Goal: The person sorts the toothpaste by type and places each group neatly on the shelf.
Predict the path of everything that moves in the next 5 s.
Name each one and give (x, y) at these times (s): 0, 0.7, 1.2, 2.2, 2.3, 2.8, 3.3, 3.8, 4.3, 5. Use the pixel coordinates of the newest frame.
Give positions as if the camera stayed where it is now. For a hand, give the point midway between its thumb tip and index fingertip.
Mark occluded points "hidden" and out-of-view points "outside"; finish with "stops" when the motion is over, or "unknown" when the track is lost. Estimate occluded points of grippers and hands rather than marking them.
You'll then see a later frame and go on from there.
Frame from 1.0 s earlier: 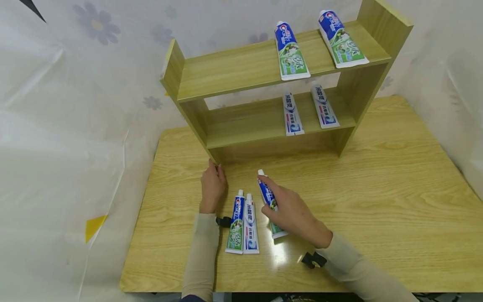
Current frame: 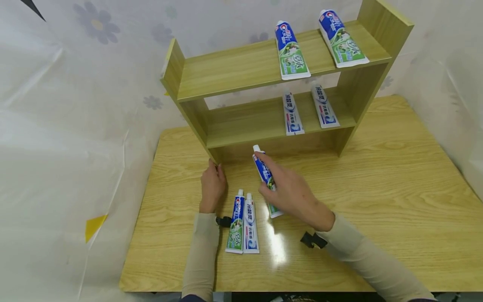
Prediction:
blue and green Crest toothpaste tube: (267, 182) (265, 163) (258, 148) (252, 104) (252, 100) (247, 82) (243, 69) (242, 63) (244, 61) (245, 60)
right hand: (261, 169) (258, 149) (251, 135) (243, 88) (242, 84) (238, 64) (234, 50) (235, 39) (238, 44) (238, 25)

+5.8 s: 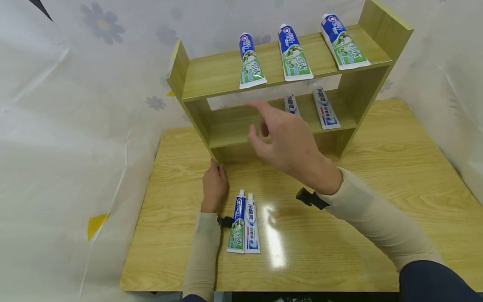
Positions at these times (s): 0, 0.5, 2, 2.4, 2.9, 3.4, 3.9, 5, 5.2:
white toothpaste tube with blue lettering: (251, 225) (251, 225) (252, 225) (251, 225) (256, 224) (259, 223) (259, 221) (258, 182) (257, 173)
right hand: (252, 116) (246, 163) (247, 211) (247, 215) (248, 216) (251, 217) (251, 216) (249, 177) (249, 167)

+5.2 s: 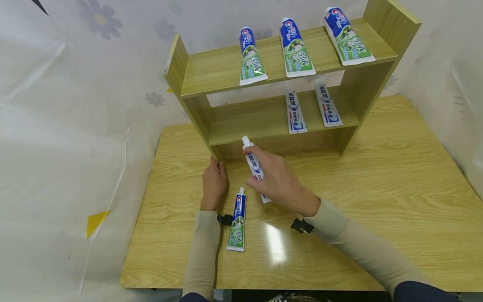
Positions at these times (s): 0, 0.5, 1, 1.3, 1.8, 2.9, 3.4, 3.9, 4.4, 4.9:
white toothpaste tube with blue lettering: (257, 171) (258, 143) (258, 134) (258, 130) (256, 123) (254, 118) stops
right hand: (249, 165) (250, 137) (251, 123) (251, 119) (251, 111) (251, 108) (250, 102) (252, 103) (249, 133) (246, 158)

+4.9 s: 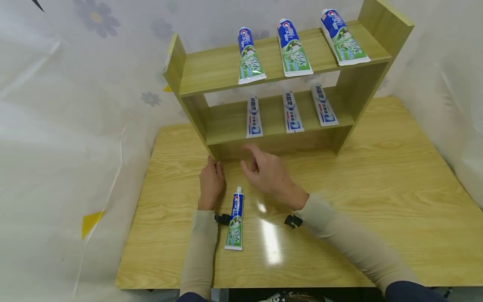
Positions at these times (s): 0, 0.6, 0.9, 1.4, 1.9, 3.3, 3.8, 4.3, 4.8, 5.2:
blue and green Crest toothpaste tube: (235, 220) (235, 220) (236, 219) (237, 219) (242, 222) (243, 187) (235, 164) (228, 135) (221, 102) (210, 82)
right hand: (244, 157) (241, 194) (238, 202) (235, 203) (235, 206) (235, 172) (226, 147) (217, 115) (207, 78) (196, 52)

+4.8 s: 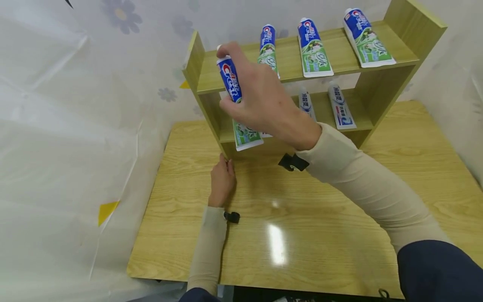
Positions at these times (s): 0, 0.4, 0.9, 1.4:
blue and green Crest toothpaste tube: (238, 101) (228, 81) (220, 54) (221, 61)
right hand: (225, 76) (216, 50) (212, 26) (215, 42)

